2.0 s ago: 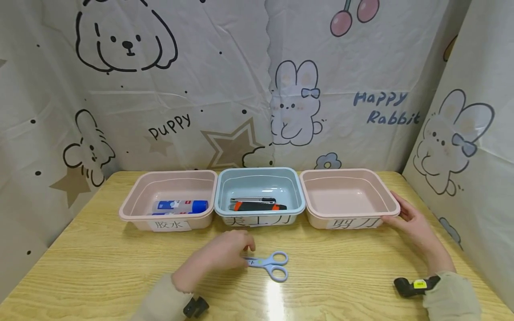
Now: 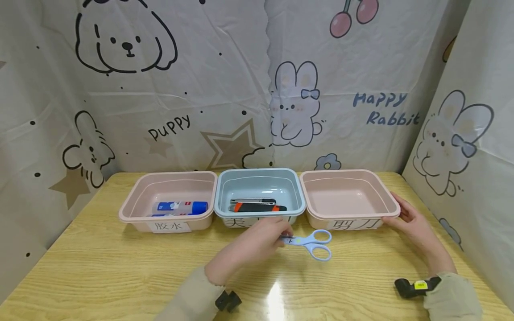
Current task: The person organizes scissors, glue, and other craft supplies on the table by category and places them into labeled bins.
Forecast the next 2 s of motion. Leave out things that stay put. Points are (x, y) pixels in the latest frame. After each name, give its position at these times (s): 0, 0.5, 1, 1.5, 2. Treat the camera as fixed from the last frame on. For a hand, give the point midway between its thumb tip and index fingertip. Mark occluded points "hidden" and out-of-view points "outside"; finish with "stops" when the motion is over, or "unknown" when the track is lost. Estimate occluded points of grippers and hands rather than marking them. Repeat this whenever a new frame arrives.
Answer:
light blue scissors: (307, 242) (322, 217) (334, 202) (352, 194) (347, 200)
left hand: (287, 238) (303, 215) (315, 200) (333, 196) (330, 198)

